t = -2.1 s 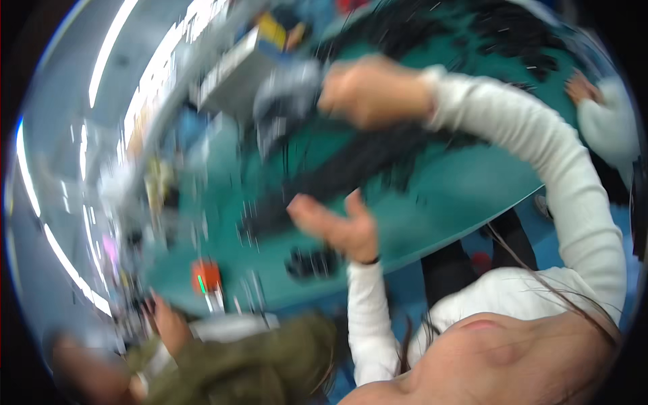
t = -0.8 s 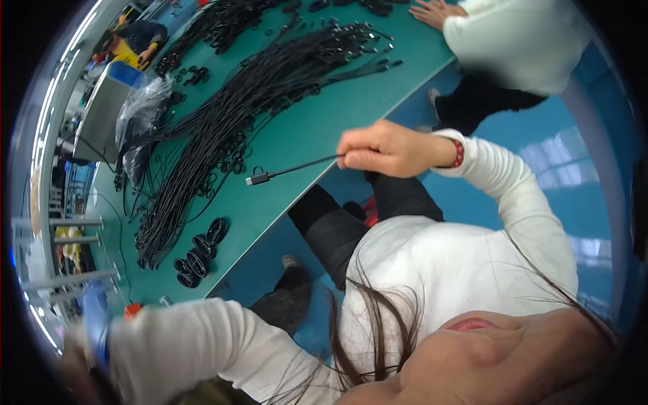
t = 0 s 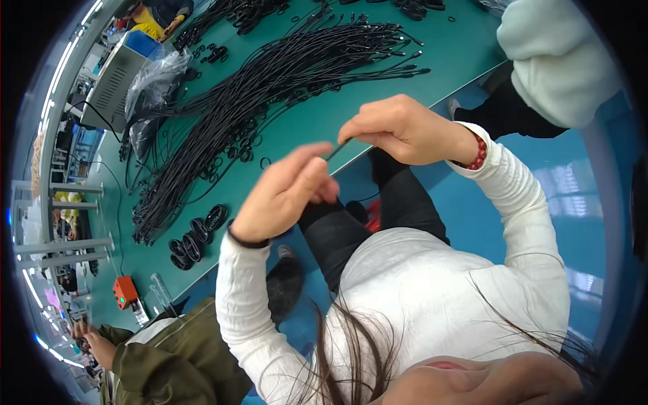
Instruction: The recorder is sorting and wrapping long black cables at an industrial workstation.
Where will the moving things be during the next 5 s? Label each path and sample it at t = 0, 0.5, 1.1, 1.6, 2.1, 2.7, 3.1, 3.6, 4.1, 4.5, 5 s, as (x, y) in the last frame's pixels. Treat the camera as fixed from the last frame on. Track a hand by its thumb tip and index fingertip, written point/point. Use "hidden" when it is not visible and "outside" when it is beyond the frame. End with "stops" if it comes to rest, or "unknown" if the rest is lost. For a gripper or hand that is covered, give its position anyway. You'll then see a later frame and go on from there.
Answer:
black cable: (336, 151) (309, 166) (335, 179) (307, 180) (307, 183) (285, 180) (321, 191) (299, 178) (298, 183) (289, 179) (311, 188)
left hand: (315, 163)/(342, 165) (250, 163)/(274, 136) (330, 195)/(365, 178) (284, 159)/(305, 134) (296, 171)/(317, 147) (286, 170)/(292, 148) (322, 204)/(346, 176) (310, 178)/(307, 151) (300, 181)/(313, 155) (296, 176)/(293, 150) (315, 194)/(330, 172)
right hand: (364, 132)/(351, 134) (370, 186)/(372, 188) (346, 154)/(344, 156) (354, 180)/(353, 190) (355, 190)/(355, 197) (371, 213)/(374, 212) (341, 166)/(341, 169) (372, 209)/(374, 205) (349, 183)/(347, 187) (379, 212)/(382, 207) (338, 165)/(336, 167)

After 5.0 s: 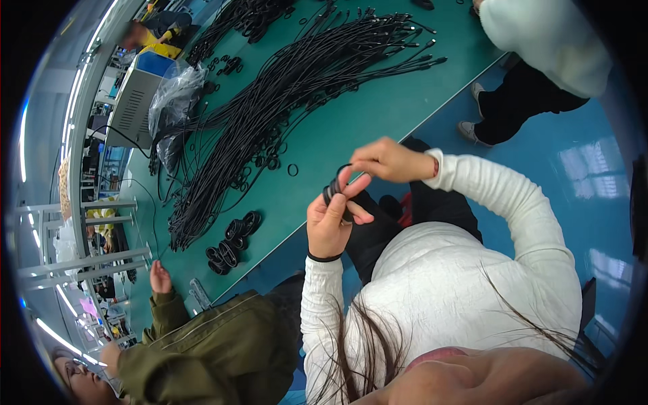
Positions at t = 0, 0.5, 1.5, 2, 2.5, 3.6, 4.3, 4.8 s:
black cable: (335, 193) (332, 180) (363, 175) (365, 157) (354, 177) (306, 169) (345, 164) (356, 167)
small black elastic band: (293, 169) (293, 169) (293, 169) (293, 169) (293, 169) (330, 174) (362, 195) (356, 165)
left hand: (339, 200)/(352, 176) (341, 182)/(335, 158) (378, 192)/(380, 179) (366, 179)/(375, 173) (363, 196)/(372, 193) (312, 174)/(319, 174) (351, 175)/(356, 182) (362, 177)/(365, 176)
right hand: (360, 168)/(358, 169) (391, 204)/(399, 200) (356, 189)/(352, 187) (348, 167)/(348, 167) (342, 189)/(341, 183) (335, 174)/(336, 174) (381, 203)/(371, 211) (375, 156)/(346, 144)

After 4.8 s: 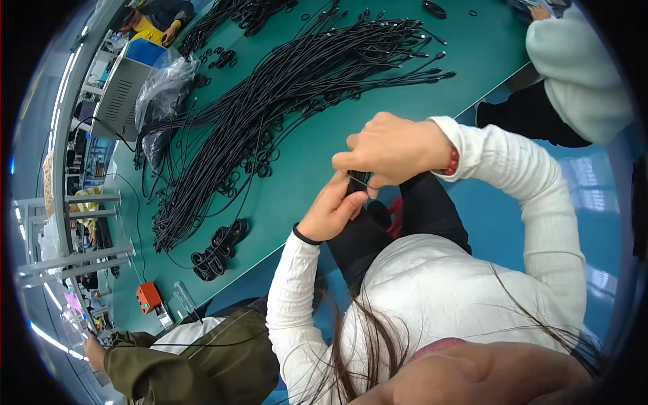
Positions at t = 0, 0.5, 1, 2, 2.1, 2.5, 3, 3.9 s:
black cable: (357, 182) (291, 173) (337, 167) (328, 156) (329, 158) (330, 175) (342, 169) (346, 169)
small black elastic band: (358, 181) (349, 181) (338, 181) (327, 165) (327, 166) hidden hidden hidden
left hand: (362, 193)/(365, 192) (291, 185)/(311, 180) (345, 185)/(356, 193) (341, 173)/(336, 170) (341, 172)/(334, 171) (330, 191)/(347, 198) (354, 181)/(356, 186) (359, 187)/(368, 188)
right hand: (378, 173)/(349, 158) (380, 202)/(371, 194) (347, 165)/(328, 159) (346, 166)/(344, 164) (348, 165)/(344, 166) (357, 165)/(352, 162) (352, 157)/(352, 159) (351, 170)/(336, 160)

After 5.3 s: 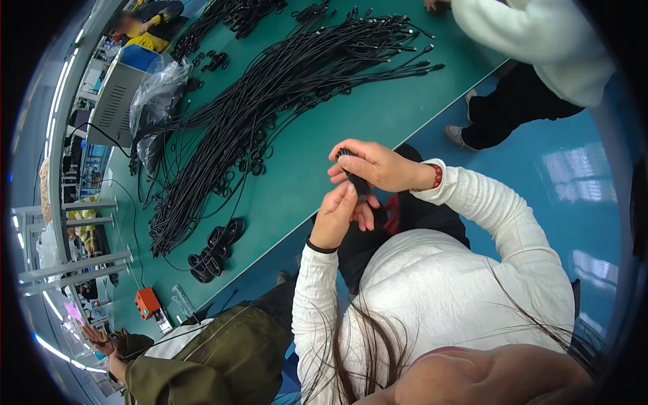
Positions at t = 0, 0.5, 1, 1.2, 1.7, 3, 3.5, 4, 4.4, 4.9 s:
black cable: (353, 174) (350, 168) (354, 175) (356, 174) (350, 172) (350, 148) (312, 13) stops
black cable: hidden hidden hidden hidden hidden hidden hidden (235, 101) (116, 138) (272, 131)
left hand: (358, 189)/(368, 196) (358, 192)/(368, 193) (362, 195)/(372, 196) (363, 194)/(373, 195) (360, 192)/(372, 194) (362, 161)/(373, 162) (330, 160)/(327, 148) (258, 177)/(244, 170) (140, 161)/(126, 159) (143, 161)/(144, 156)
right hand: (342, 163)/(331, 161) (339, 176)/(327, 163) (349, 181)/(325, 158) (360, 170)/(334, 142) (353, 163)/(332, 150) (369, 135)/(349, 120) (353, 19)/(351, 21) (237, 93)/(239, 89) (102, 104)/(103, 101) (557, 91)/(556, 87)

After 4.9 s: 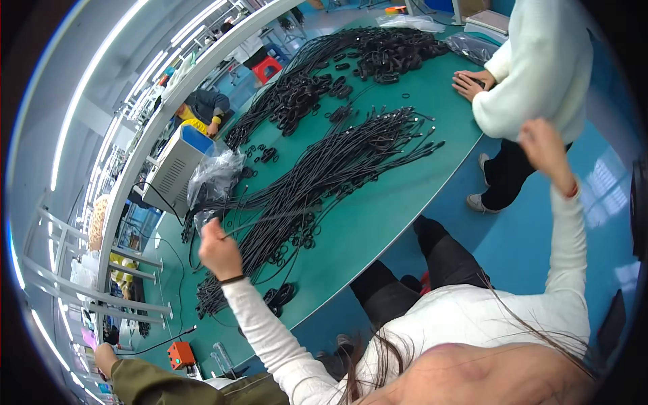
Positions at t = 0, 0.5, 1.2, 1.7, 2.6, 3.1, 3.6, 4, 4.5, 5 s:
black cable: (324, 206) (388, 231) (374, 263) (386, 264) (352, 274) (384, 272) (350, 265) (381, 266) (346, 268) (381, 270)
left hand: (217, 224)/(218, 222) (396, 252)/(398, 256) (335, 248)/(340, 233) (391, 275)/(411, 256) (330, 258)/(342, 240) (386, 274)/(395, 253) (341, 255)/(345, 233) (389, 272)/(399, 256) (333, 259)/(342, 237) (386, 273)/(392, 252)
right hand: (516, 124)/(516, 120) (398, 222)/(397, 224) (417, 272)/(417, 269) (387, 238)/(389, 238) (416, 256)/(419, 255) (390, 243)/(391, 239) (424, 279)/(422, 275) (388, 242)/(391, 241) (422, 272)/(420, 273) (384, 232)/(385, 229)

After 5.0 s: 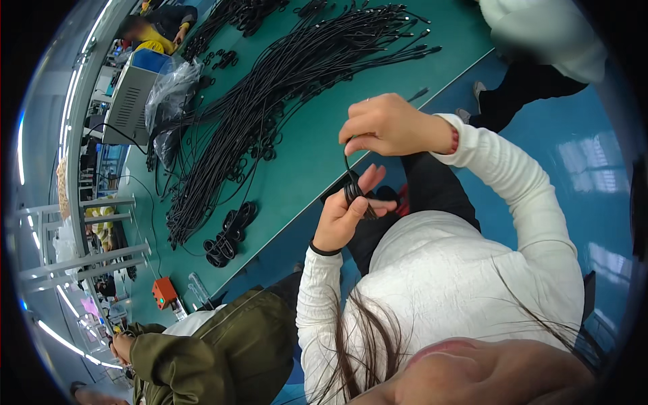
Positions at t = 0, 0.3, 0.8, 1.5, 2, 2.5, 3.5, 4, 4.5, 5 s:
black cable: (353, 190) (319, 182) (343, 173) (358, 175) (361, 165) (358, 159) (365, 169) (365, 166) (356, 166) (328, 178)
left hand: (359, 195)/(369, 169) (313, 180)/(324, 151) (357, 174)/(355, 153) (371, 185)/(381, 177) (377, 185)/(371, 169) (367, 174)/(376, 177) (371, 176)/(378, 185) (375, 185)/(381, 189) (371, 187)/(376, 191) (339, 186)/(346, 186)
right hand: (359, 143)/(360, 140) (378, 177)/(378, 174) (378, 173)/(377, 171) (365, 189)/(346, 180) (355, 175)/(356, 174) (351, 168)/(345, 166) (371, 167)/(347, 146) (358, 174)/(346, 168) (349, 170)/(342, 167) (311, 99)/(313, 93)

